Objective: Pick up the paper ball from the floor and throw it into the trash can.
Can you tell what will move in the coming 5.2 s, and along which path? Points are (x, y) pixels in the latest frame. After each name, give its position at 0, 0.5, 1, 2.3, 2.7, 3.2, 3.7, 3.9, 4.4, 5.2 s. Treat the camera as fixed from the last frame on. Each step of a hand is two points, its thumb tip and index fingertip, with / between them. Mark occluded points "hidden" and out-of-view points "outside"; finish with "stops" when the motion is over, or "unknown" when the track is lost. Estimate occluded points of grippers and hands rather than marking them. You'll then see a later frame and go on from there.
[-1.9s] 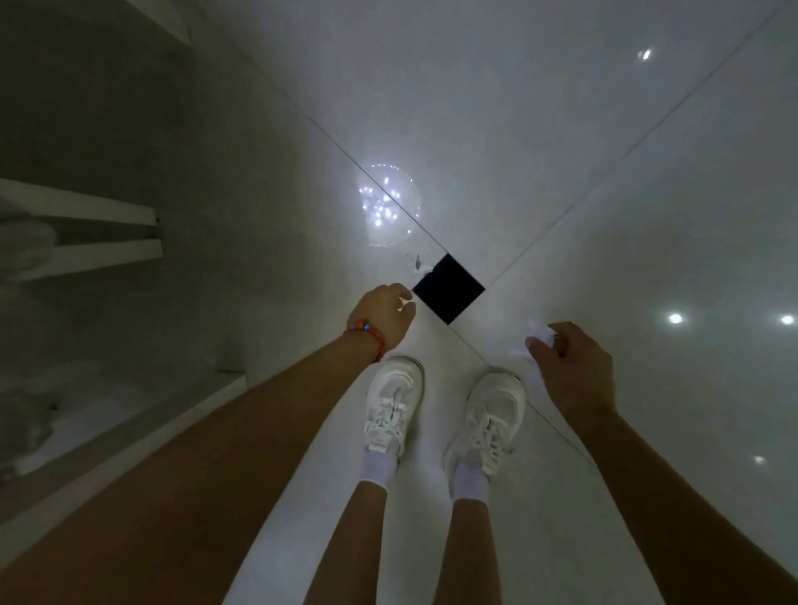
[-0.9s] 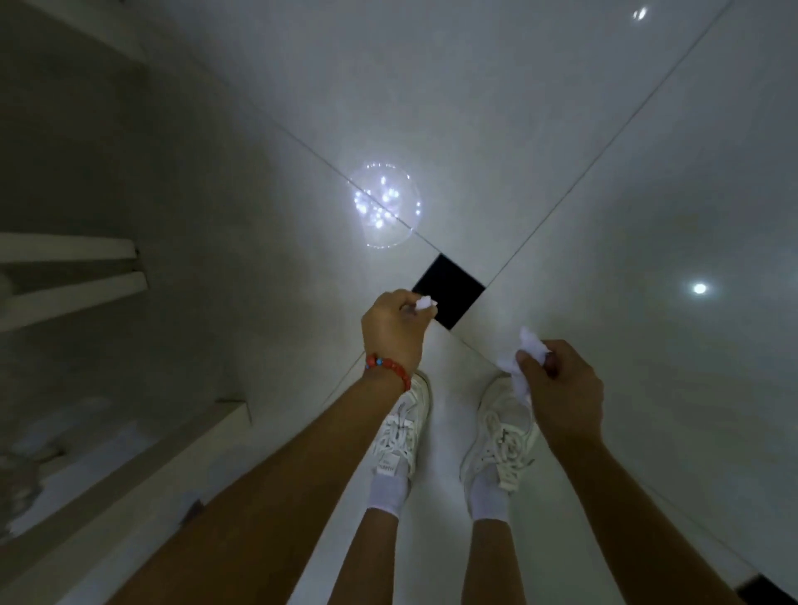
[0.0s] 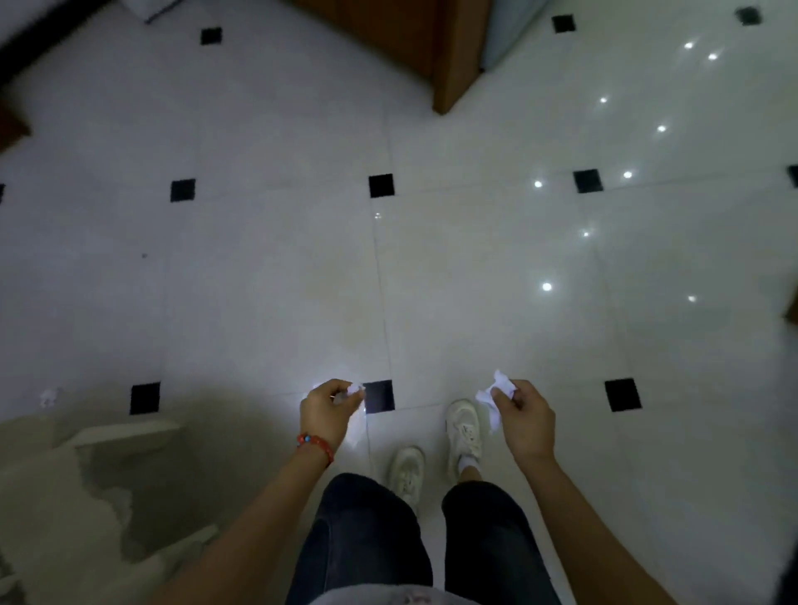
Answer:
small crumpled white paper ball: (353, 389) (535, 428) outside outside outside outside outside outside hidden hidden
large crumpled white paper: (497, 392) outside outside outside outside outside outside outside hidden hidden
left hand: (362, 393)/(358, 399) (577, 467)/(567, 477) outside outside outside outside outside outside outside (308, 511)/(318, 508)
right hand: (496, 389)/(499, 399) outside outside outside outside outside outside outside outside (534, 421)/(530, 415)

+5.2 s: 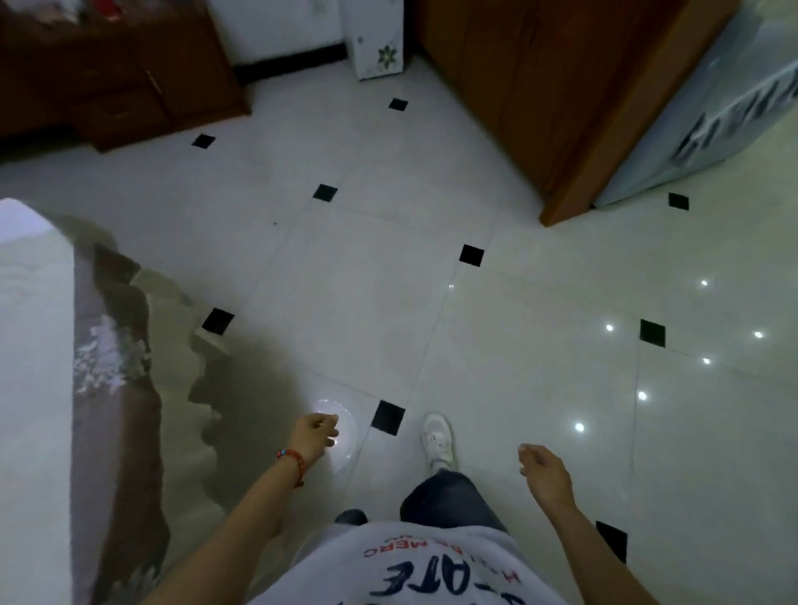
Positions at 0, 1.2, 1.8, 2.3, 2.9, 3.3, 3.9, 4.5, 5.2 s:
crumpled white paper wad: hidden (158, 284) (158, 284) (158, 284) (158, 284) (158, 284) (158, 284) (166, 278) (79, 242)
left hand: (334, 420)/(338, 426) (236, 141)/(240, 145) (183, 145)/(189, 146) (64, 150)/(76, 149) (30, 154)/(35, 147) (80, 197)/(88, 199) (147, 257)/(150, 267) (165, 279)/(164, 283) (82, 239)/(82, 243)
right hand: (520, 450)/(518, 450) (362, 124)/(364, 134) (219, 79)/(222, 89) (121, 81)/(129, 91) (25, 109)/(36, 120) (67, 165)/(77, 171) (131, 243)/(134, 246) (162, 248)/(162, 252) (74, 197)/(77, 202)

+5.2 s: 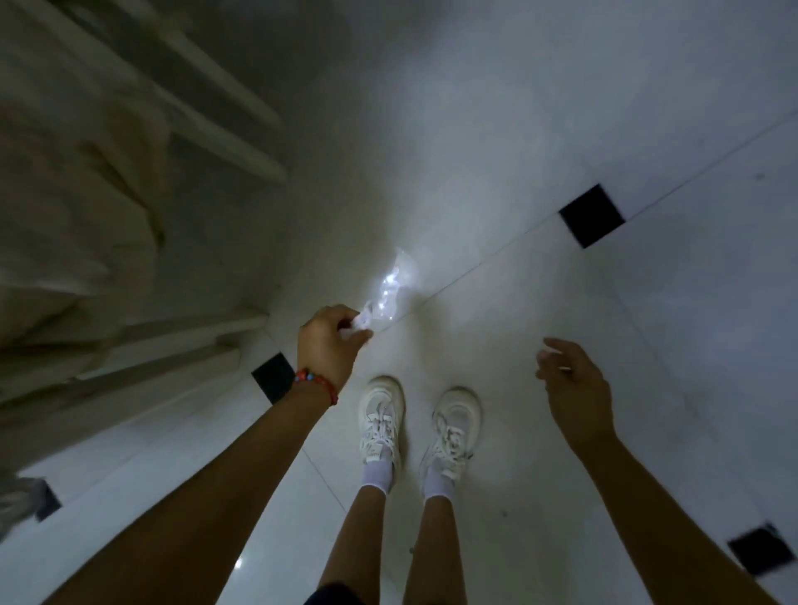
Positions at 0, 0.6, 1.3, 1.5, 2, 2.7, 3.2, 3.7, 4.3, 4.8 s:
crumpled white paper wad: (362, 321) (161, 289) hidden hidden hidden hidden hidden hidden hidden outside
left hand: (369, 330)/(361, 324) (234, 349)/(148, 389) unknown
right hand: (539, 350)/(537, 339) outside unknown

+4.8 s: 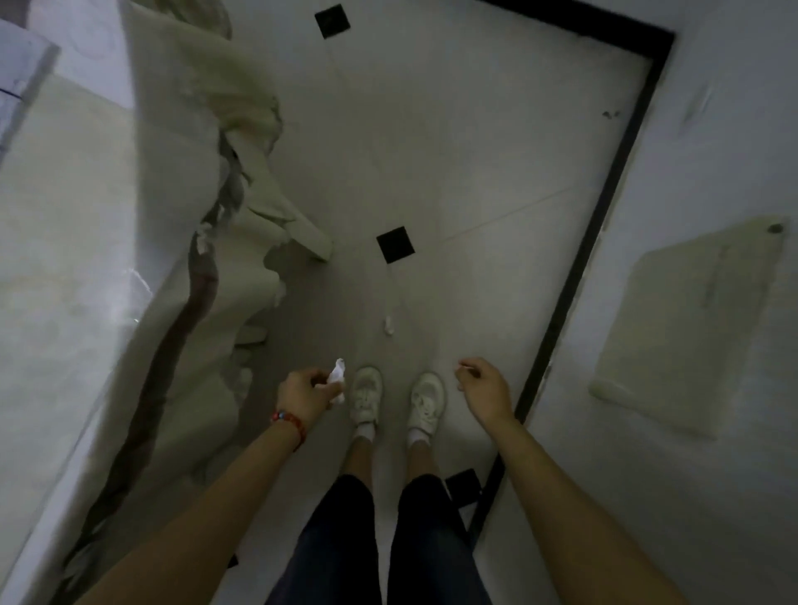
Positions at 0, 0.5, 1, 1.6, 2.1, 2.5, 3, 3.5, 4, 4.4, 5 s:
crumpled white paper wad: (337, 377) (362, 335) (364, 344) (368, 338) (393, 295) (410, 223) (375, 29) outside outside outside outside
small twisted white paper ball: (389, 326) (389, 326) (389, 326) (400, 332) (460, 313) (546, 272) (597, 64) outside outside outside outside
left hand: (341, 381)/(340, 390) (365, 338)/(362, 340) (367, 345)/(364, 345) (372, 340)/(370, 338) (396, 300)/(397, 301) (415, 235)/(413, 241) (381, 45)/(375, 49) outside outside outside outside
right hand: (457, 367)/(454, 363) (408, 338)/(413, 330) (385, 337)/(388, 321) (400, 331)/(403, 338) (459, 314)/(459, 321) (539, 268)/(542, 285) (592, 58)/(584, 79) outside outside outside outside

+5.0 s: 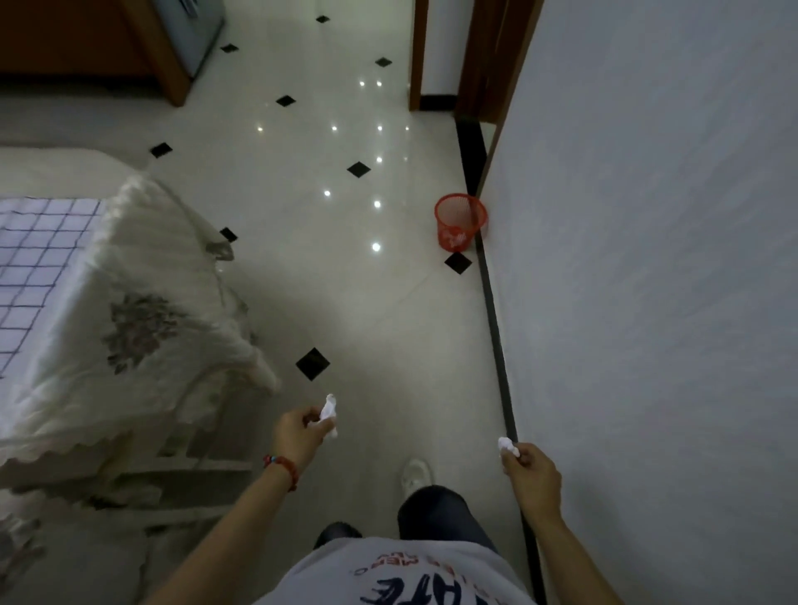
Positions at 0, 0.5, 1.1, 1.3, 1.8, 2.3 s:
crumpled white paper wad: (328, 412) (296, 243) (354, 103) (380, 92) (428, 108) (446, 173)
small twisted white paper ball: (507, 447) (431, 227) (449, 147) (466, 121) (479, 143) (470, 189)
left hand: (336, 414)/(333, 429) (300, 252)/(302, 252) (357, 111)/(355, 107) (382, 97)/(379, 97) (429, 112)/(427, 110) (448, 173)/(444, 175)
right hand: (502, 445)/(503, 467) (426, 225)/(429, 241) (446, 144)/(448, 160) (464, 124)/(466, 130) (478, 145)/(477, 149) (467, 191)/(464, 192)

